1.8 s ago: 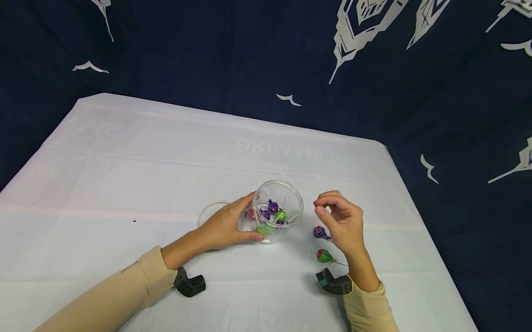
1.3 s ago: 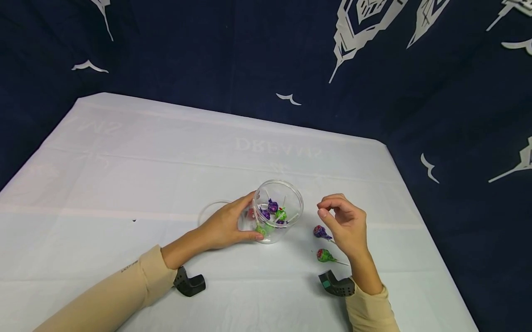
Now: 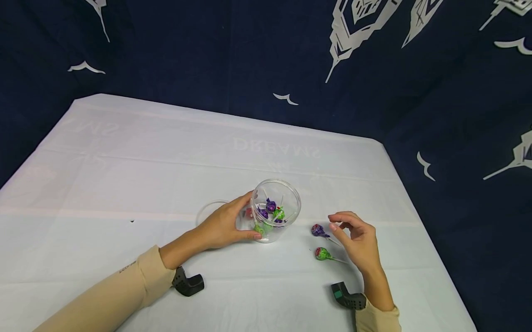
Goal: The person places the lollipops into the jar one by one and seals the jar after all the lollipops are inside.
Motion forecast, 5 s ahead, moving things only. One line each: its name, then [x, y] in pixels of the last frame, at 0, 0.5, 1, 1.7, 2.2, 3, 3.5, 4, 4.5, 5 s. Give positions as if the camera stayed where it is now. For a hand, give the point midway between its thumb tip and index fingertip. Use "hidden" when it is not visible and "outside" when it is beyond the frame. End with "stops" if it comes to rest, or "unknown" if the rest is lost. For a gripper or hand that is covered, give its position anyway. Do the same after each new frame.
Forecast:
purple-wrapped lollipop: [319, 231] [319, 231] [319, 231] [319, 230] [319, 229] [321, 223] [323, 220] [322, 222] [328, 213] [325, 205]
right hand: [336, 222] [333, 230] [334, 235] [337, 241] [337, 240] [340, 233] [342, 230] [343, 228] [350, 220] [349, 210]

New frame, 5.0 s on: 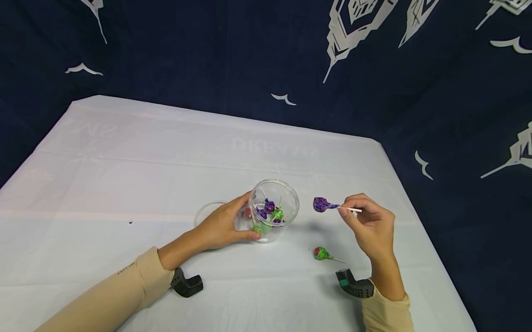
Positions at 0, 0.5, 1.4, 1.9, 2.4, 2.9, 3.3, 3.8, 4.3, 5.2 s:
purple-wrapped lollipop: [322, 205] [307, 202] hidden hidden hidden hidden hidden hidden hidden hidden
right hand: [347, 209] [331, 203] [306, 199] [311, 200] [315, 204] [319, 209] [325, 215] [332, 221] [340, 229] [338, 254]

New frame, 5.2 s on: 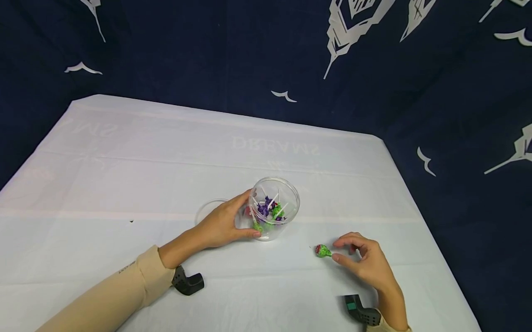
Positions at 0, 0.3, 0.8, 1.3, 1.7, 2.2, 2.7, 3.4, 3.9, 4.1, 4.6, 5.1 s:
green-wrapped lollipop: [323, 251] [323, 251] [323, 251] [323, 250] [322, 248] [322, 240] [323, 230] [321, 214] [316, 203] [312, 202] [297, 201] [282, 209]
right hand: [339, 252] [338, 258] [341, 259] [342, 259] [341, 257] [343, 250] [344, 240] [343, 220] [341, 209] [337, 206] [323, 202] [307, 200]

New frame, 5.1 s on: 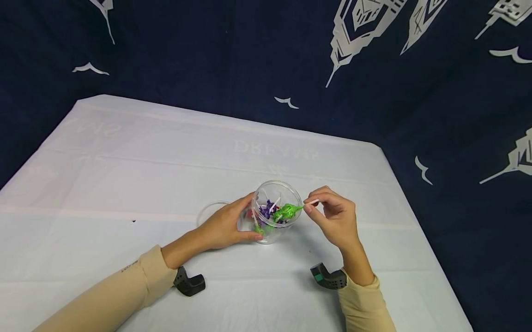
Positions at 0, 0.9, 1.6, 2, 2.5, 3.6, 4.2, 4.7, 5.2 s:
clear round jar lid: [215, 216] [215, 216] [215, 216] [215, 216] [228, 226] [231, 202] [261, 212] [290, 205] [292, 205]
right hand: [311, 204] [295, 210] [284, 217] stops

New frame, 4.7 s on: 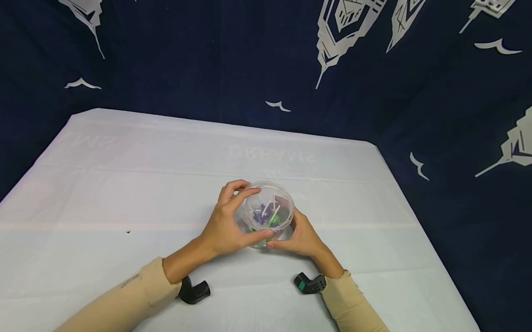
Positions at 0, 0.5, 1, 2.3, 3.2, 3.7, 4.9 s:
left hand: [272, 212] [277, 212] [270, 206] [266, 201] stops

